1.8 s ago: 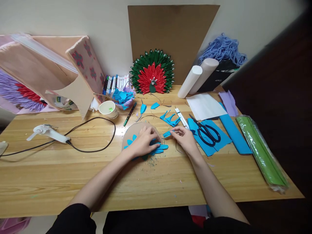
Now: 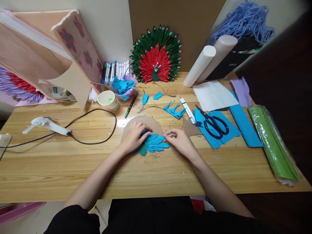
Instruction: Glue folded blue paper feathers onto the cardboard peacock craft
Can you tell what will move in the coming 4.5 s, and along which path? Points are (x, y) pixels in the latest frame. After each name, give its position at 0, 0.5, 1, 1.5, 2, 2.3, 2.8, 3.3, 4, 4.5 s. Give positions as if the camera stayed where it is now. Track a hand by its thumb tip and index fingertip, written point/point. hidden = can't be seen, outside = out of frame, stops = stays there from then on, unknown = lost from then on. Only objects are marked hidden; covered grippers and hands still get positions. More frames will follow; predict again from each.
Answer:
left hand: (150, 133)/(152, 132) (150, 133)/(152, 132) (150, 133)/(152, 132) (151, 133)/(152, 132) (155, 148)/(160, 144) (156, 149)/(161, 143) (145, 136)/(148, 134) (128, 126)/(121, 113) (125, 129)/(124, 131) (125, 128)/(125, 129)

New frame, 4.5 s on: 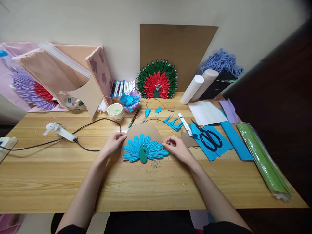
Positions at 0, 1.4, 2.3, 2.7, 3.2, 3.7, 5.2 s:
blue paper feather piece: (147, 112) (148, 110) (165, 137) (165, 140) (167, 141) (164, 135) (167, 138)
cardboard peacock with blue feathers: (143, 144) (149, 143) stops
left hand: (131, 136)/(129, 137) (149, 111)/(147, 111) (168, 133)/(166, 136) (169, 136)/(166, 136) (167, 138)/(167, 139) (163, 133)/(163, 133) (164, 139)/(165, 141)
right hand: (163, 144)/(164, 145) (186, 126)/(184, 128) (168, 134)/(167, 135) (169, 138)/(167, 137) (167, 138)/(169, 139) (175, 134)/(175, 132) (175, 138)/(175, 138)

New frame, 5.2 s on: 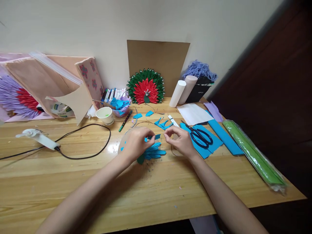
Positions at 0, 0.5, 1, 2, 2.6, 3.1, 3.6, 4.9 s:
left hand: (154, 137)/(155, 139) (156, 140)/(156, 141) (151, 136)/(152, 136) (157, 137)/(158, 142) (156, 139)/(157, 142) (157, 140)/(162, 136) (158, 140)/(161, 138) (159, 139)/(159, 139)
right hand: (165, 135)/(164, 136) (161, 140)/(159, 139) (163, 137)/(163, 138) (161, 141)/(155, 141) (160, 139)/(159, 140) (159, 138)/(159, 139) (160, 137)/(161, 138) (163, 139)/(162, 139)

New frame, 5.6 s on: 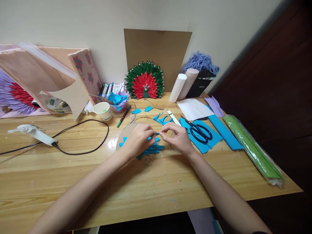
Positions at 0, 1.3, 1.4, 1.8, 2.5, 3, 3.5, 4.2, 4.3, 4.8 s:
left hand: (156, 135)/(157, 136) (156, 135)/(155, 141) (157, 135)/(155, 141) (157, 134)/(158, 138) (159, 138)/(163, 135) (156, 136)/(158, 135) (157, 136)/(156, 138) (156, 137)/(157, 139) (154, 135)/(155, 137) (158, 132)/(156, 136)
right hand: (160, 133)/(160, 134) (159, 138)/(156, 140) (158, 139)/(156, 141) (158, 135)/(160, 136) (158, 136)/(159, 136) (158, 134)/(160, 136) (162, 134)/(160, 135) (162, 134)/(162, 137) (163, 133)/(163, 135) (163, 131)/(162, 133)

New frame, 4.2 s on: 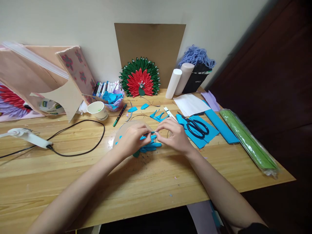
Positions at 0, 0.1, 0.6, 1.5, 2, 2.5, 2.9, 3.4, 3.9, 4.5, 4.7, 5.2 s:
left hand: (151, 135)/(152, 137) (149, 133)/(150, 135) (153, 129)/(151, 134) (149, 131)/(147, 137) (152, 134)/(153, 136) (144, 125)/(144, 123) (149, 134)/(149, 136) (150, 131)/(152, 133) (149, 130)/(148, 131) (151, 132)/(150, 126) (150, 134)/(150, 127) (150, 135)/(150, 128)
right hand: (157, 132)/(157, 134) (158, 131)/(158, 133) (158, 128)/(157, 131) (155, 136)/(149, 135) (154, 135)/(155, 135) (161, 129)/(162, 130) (156, 135)/(156, 135) (155, 134)/(151, 131) (153, 132)/(153, 132) (152, 132)/(151, 133) stops

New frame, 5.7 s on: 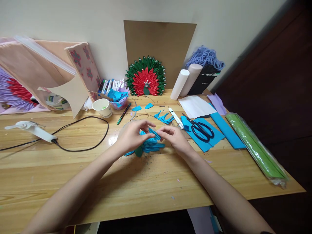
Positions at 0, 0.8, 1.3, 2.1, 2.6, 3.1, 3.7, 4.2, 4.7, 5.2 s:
blue paper feather piece: (154, 133) (153, 133) (152, 132) (154, 131) (120, 145) (52, 164) (13, 172) (9, 173) stops
white hot glue gun: (34, 129) (34, 129) (34, 129) (34, 129) (34, 129) (34, 129) (28, 135) (18, 162) (23, 160) (24, 158)
left hand: (153, 135)/(155, 127) (152, 134)/(153, 126) (151, 134)/(153, 126) (153, 129)/(153, 132) (114, 137)/(121, 147) (45, 164)/(54, 164) (2, 176)/(14, 173) outside/(10, 175) outside/(10, 175) outside/(11, 175)
right hand: (156, 131)/(156, 135) (156, 134)/(154, 137) (156, 136)/(156, 138) (158, 133)/(158, 133) (129, 147)/(127, 149) (66, 145)/(69, 139) (25, 146)/(36, 147) (20, 170)/(44, 168) (26, 168)/(47, 167) (27, 165)/(46, 166)

